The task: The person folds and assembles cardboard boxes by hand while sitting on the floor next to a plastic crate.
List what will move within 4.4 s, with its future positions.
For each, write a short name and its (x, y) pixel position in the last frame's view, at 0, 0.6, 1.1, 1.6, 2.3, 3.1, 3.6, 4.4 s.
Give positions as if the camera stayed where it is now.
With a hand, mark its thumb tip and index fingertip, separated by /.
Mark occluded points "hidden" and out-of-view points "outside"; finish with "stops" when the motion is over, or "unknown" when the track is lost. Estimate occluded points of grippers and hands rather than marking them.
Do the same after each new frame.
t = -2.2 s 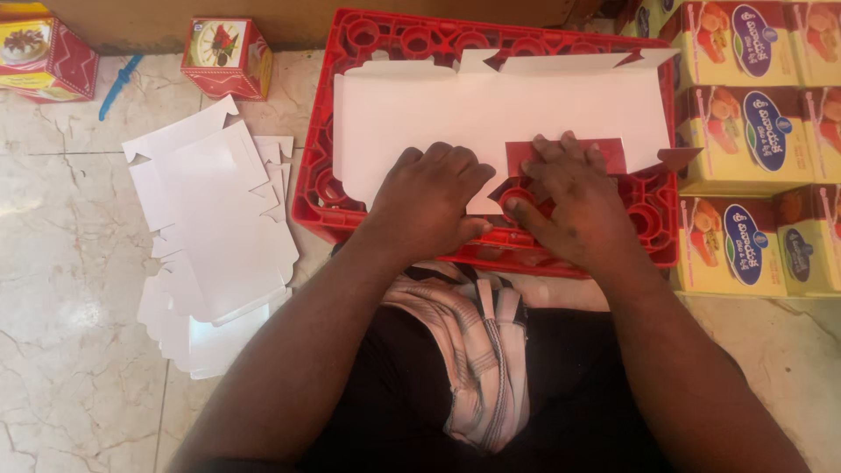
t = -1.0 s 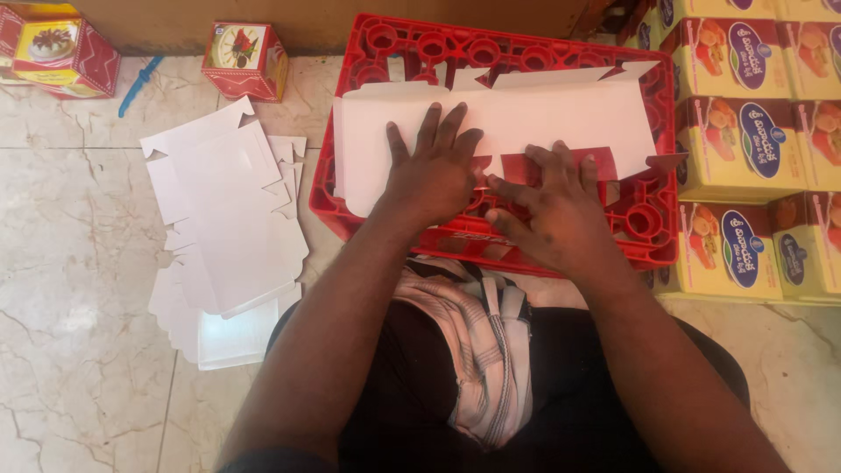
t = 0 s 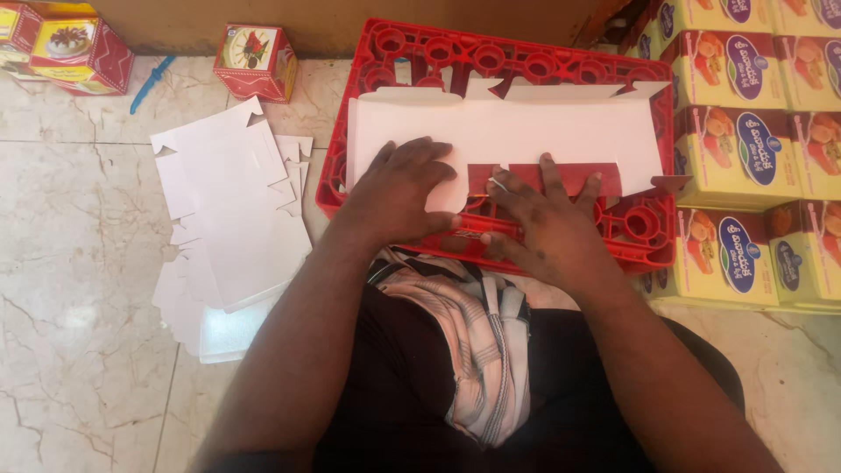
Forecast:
yellow and maroon cardboard sweet box: (506, 142) (513, 142) (519, 138) (515, 140) (518, 139) (528, 151) (542, 127) (532, 159)
left hand: (450, 224)/(449, 177) (435, 188)/(438, 175) (491, 204)/(459, 137) (489, 204)/(451, 141) (512, 216)/(474, 148) (440, 177)/(428, 162) (440, 129)/(380, 89) (484, 194)/(503, 206)
right hand: (485, 242)/(494, 185) (488, 244)/(501, 183) (492, 250)/(504, 183) (496, 249)/(505, 183) (502, 249)/(508, 184) (510, 232)/(537, 164) (548, 197)/(569, 186) (501, 192)/(535, 86)

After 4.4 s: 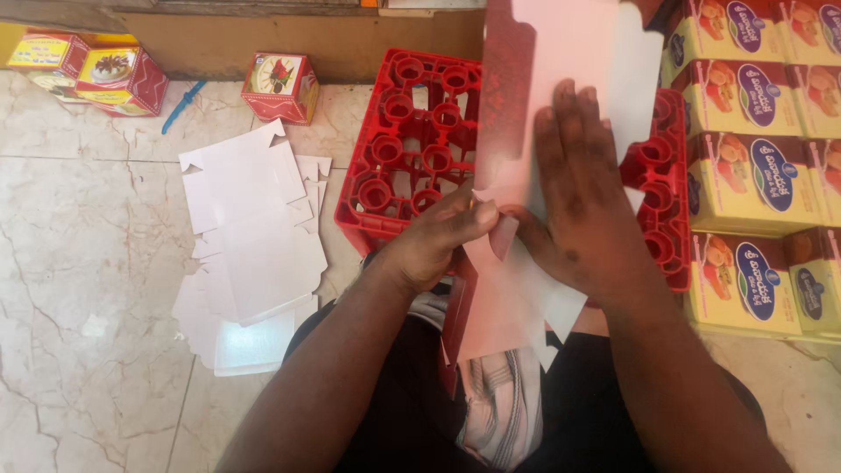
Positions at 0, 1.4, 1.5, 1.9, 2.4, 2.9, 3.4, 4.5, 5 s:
yellow and maroon cardboard sweet box: (541, 177) (676, 209) (681, 204) (657, 177) (666, 188) (605, 188) (506, 163) (504, 177) (531, 153)
left hand: (494, 210)/(513, 222) (569, 293)/(559, 209) (555, 264)/(549, 214) (513, 246)/(518, 206) (551, 250)/(503, 164) (527, 230)/(546, 219) (541, 251)/(529, 239) (473, 157)/(431, 115) (489, 172)/(433, 121)
right hand: (511, 209)/(545, 109) (727, 157)/(768, 128) (762, 146)/(795, 118) (673, 156)/(708, 128) (777, 165)/(750, 164) (676, 156)/(666, 144) (564, 243)/(544, 221) (597, 196)/(613, 156) (621, 190)/(603, 154)

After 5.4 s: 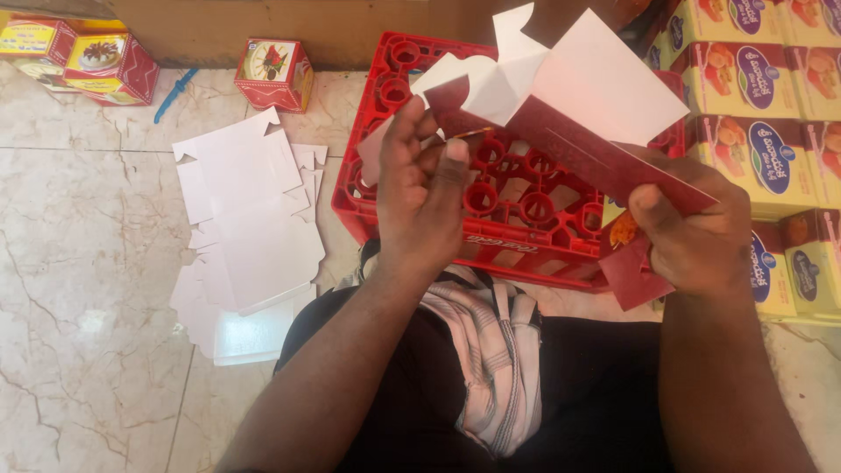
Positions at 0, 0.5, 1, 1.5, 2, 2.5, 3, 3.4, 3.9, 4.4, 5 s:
yellow and maroon cardboard sweet box: (552, 125) (513, 142) (503, 139) (511, 172) (477, 223) (470, 229) (474, 220) (451, 166) (605, 91) (585, 96) (623, 107)
left hand: (459, 149)/(419, 100) (500, 171)/(491, 133) (515, 206)/(528, 176) (519, 247)/(507, 237) (488, 182)/(473, 144) (472, 185)/(479, 176) (473, 188)/(488, 174) (507, 183)/(517, 150) (581, 269)/(562, 195) (515, 216)/(531, 183) (523, 230)/(513, 185)
right hand: (644, 195)/(626, 168) (614, 193)/(617, 187) (586, 209)/(592, 209) (607, 171)/(650, 127) (585, 184)/(580, 175) (570, 191)/(551, 188) (563, 199)/(546, 194) (573, 174)/(563, 167) (629, 164)/(631, 139) (587, 161)/(619, 125) (631, 148)/(652, 121)

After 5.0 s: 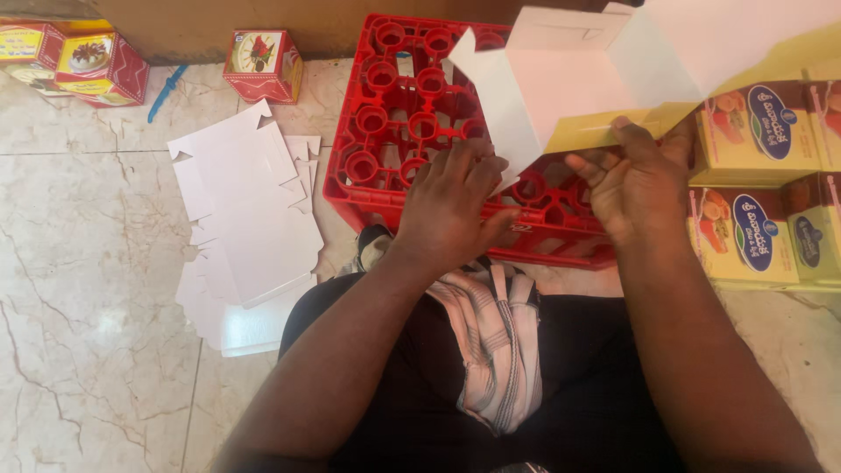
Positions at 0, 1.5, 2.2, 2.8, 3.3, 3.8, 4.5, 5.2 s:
yellow and maroon cardboard sweet box: (611, 79) (566, 89) (593, 134) (551, 160) (463, 108) (473, 107) (491, 107) (513, 94)
left hand: (514, 213)/(501, 166) (489, 196)/(497, 150) (452, 153)/(459, 149) (488, 200)/(463, 126) (445, 142)/(392, 113) (462, 140)/(403, 100) (473, 159)/(396, 105) (483, 159)/(425, 101)
right hand: (622, 122)/(644, 92) (543, 172)/(649, 134) (643, 168)/(646, 87) (617, 168)/(627, 93) (489, 217)/(515, 195) (520, 174)/(543, 177) (519, 185)/(549, 181) (509, 182)/(538, 156)

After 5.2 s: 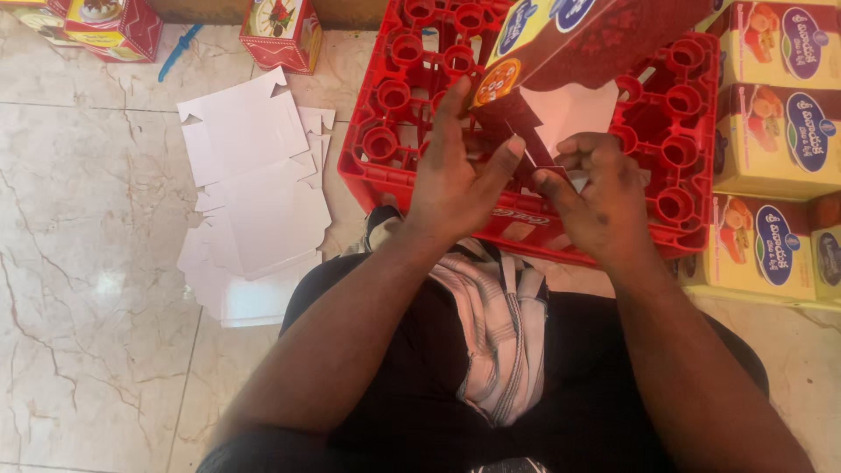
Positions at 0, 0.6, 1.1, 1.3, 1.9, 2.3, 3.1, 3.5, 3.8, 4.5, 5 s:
yellow and maroon cardboard sweet box: (552, 79) (506, 107) (581, 76) (565, 73) (566, 74) (551, 83) (528, 113) (532, 110) (534, 109) (529, 109) (521, 104)
left hand: (514, 148)/(456, 80) (429, 90)/(383, 78) (538, 165)/(520, 92) (521, 163)/(548, 104) (510, 163)/(552, 113) (516, 164)/(501, 108) (531, 184)/(518, 145) (513, 165)/(511, 142) (509, 168)/(510, 131) (511, 183)/(501, 151) (501, 151)/(481, 114)
right hand: (537, 173)/(570, 148) (532, 185)/(580, 142) (597, 134)/(677, 91) (581, 140)/(661, 82) (579, 151)/(661, 80) (552, 173)/(607, 131) (593, 157)/(603, 125) (597, 152)/(605, 129) (594, 152)/(603, 130) (588, 160)/(597, 136) (571, 168)/(591, 119)

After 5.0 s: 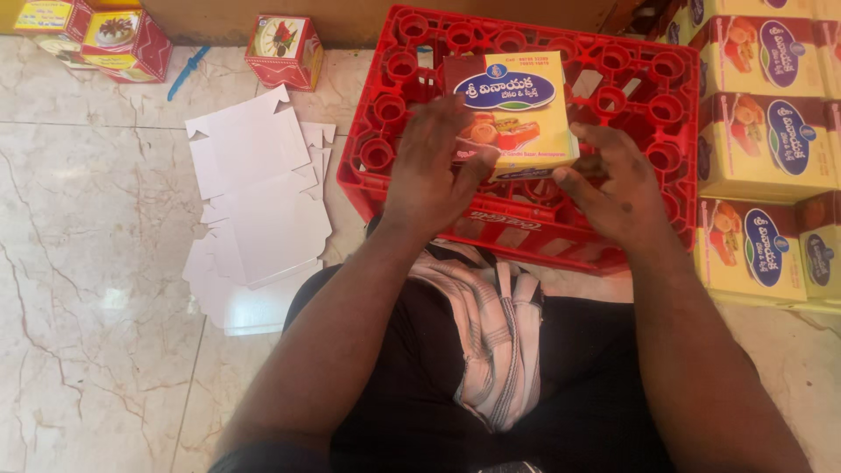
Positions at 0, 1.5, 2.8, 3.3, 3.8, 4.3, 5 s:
yellow and maroon cardboard sweet box: (509, 113) (542, 113) (534, 142) (528, 148) (521, 148) (528, 134) (572, 126)
left hand: (490, 156)/(469, 122) (443, 136)/(429, 88) (517, 155)/(479, 101) (514, 157)/(487, 93) (521, 151)/(481, 84) (515, 156)/(504, 119) (551, 195)/(510, 138)
right hand: (559, 172)/(577, 126) (589, 157)/(631, 102) (534, 200)/(598, 119) (549, 205)/(598, 118) (547, 215)/(579, 121) (552, 172)/(638, 98) (560, 192)/(566, 140)

